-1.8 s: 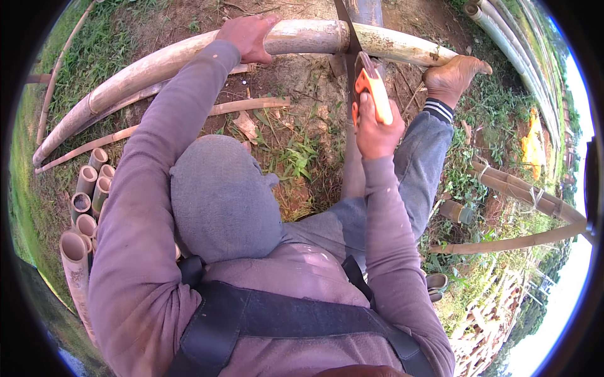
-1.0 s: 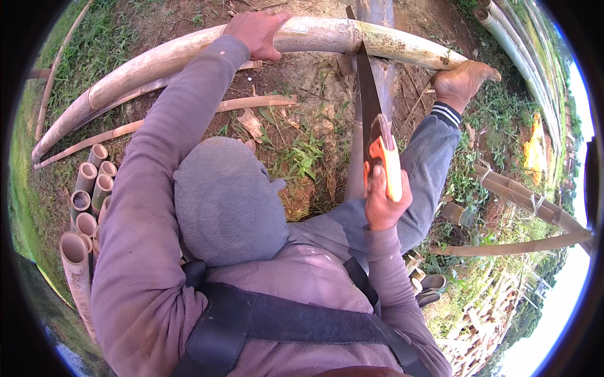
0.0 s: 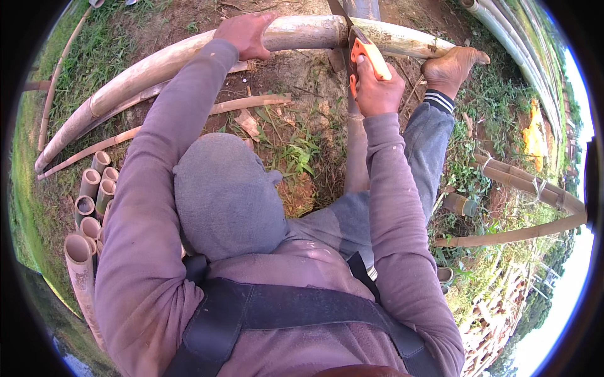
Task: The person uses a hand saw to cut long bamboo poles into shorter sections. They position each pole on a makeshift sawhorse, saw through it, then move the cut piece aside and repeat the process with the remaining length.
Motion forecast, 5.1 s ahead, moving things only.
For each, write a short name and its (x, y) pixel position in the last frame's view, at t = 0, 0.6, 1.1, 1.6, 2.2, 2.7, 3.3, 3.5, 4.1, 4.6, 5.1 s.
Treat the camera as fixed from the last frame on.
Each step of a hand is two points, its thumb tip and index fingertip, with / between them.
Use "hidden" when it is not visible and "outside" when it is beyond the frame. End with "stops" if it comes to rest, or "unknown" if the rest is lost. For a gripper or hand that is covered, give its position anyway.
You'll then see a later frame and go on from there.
hand saw with orange handle: (357, 40) (360, 93) (366, 124) (362, 113) (350, 41) (353, 58) (345, 122) (335, 47) (326, 110) (317, 113) (317, 113)
long pale bamboo pole: (154, 69) (148, 76) (153, 74) (153, 72) (162, 67) (159, 64) (154, 68) (154, 66) (150, 69) (169, 115) (200, 119)
short yellowish bamboo section: hidden hidden hidden hidden hidden (404, 46) (404, 46) (404, 46) (404, 46) (406, 45) (439, 11)
left hand: (262, 52)/(274, 13) (253, 50)/(263, 12) (255, 55)/(265, 16) (256, 56)/(269, 15) (261, 54)/(271, 14) (266, 48)/(275, 7) (255, 54)/(263, 12) (259, 51)/(269, 10) (248, 59)/(258, 16) (255, 121)/(266, 82) (248, 99)/(252, 63)
right hand: (357, 73)/(360, 77) (363, 124)/(366, 128) (367, 154)/(370, 156) (364, 142)/(367, 144) (354, 77)/(358, 82) (364, 93)/(366, 93) (362, 154)/(370, 149) (354, 97)/(360, 104) (334, 165)/(346, 160) (389, 72)/(409, 55) (401, 33)/(445, 26)

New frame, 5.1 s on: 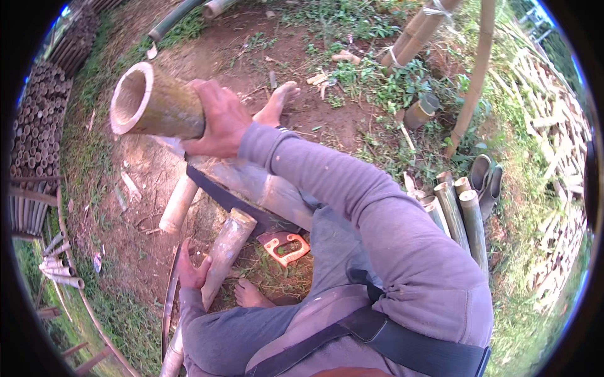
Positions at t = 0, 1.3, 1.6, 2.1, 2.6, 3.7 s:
long pale bamboo pole: (206, 292) (181, 324) (187, 335) (193, 319) (167, 341) outside
short yellowish bamboo section: (170, 107) (484, 234) hidden hidden hidden hidden
left hand: (210, 259)/(188, 237) (168, 256)/(165, 252) (182, 298)/(183, 301) (178, 323)/(187, 318) (154, 336)/(158, 324) outside
right hand: (192, 143)/(199, 86) (494, 193)/(490, 187) (295, 217)/(292, 201) (245, 196)/(254, 188) (206, 110)/(211, 106) outside

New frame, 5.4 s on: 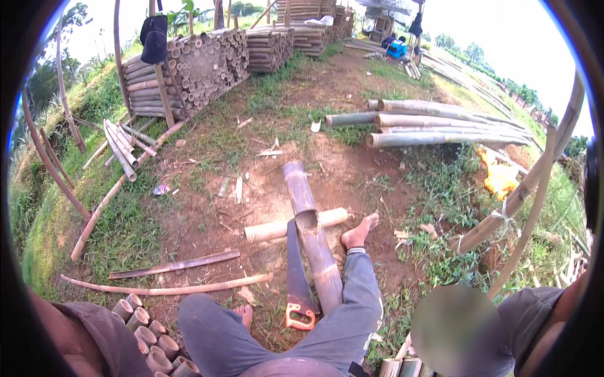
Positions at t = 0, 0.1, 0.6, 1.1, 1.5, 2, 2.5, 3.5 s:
long grey-green bamboo pole: (444, 139) (444, 139) (444, 139) (444, 139) (444, 139) (444, 139) (411, 143) (357, 231)
left hand: outside/(82, 316) (132, 364)/(75, 271) (179, 347)/(139, 284) (141, 279)/(124, 220) (227, 231)/(228, 221) (261, 227)/(253, 206) (261, 234)/(251, 208) (313, 262)/(316, 232)
right hand: (414, 248)/(411, 219) (403, 229)/(399, 207) (355, 239)/(355, 225) (472, 281)/(480, 232) (370, 193)/(372, 195) (374, 157)/(376, 172) (386, 140)/(385, 144) (227, 277)/(228, 265)

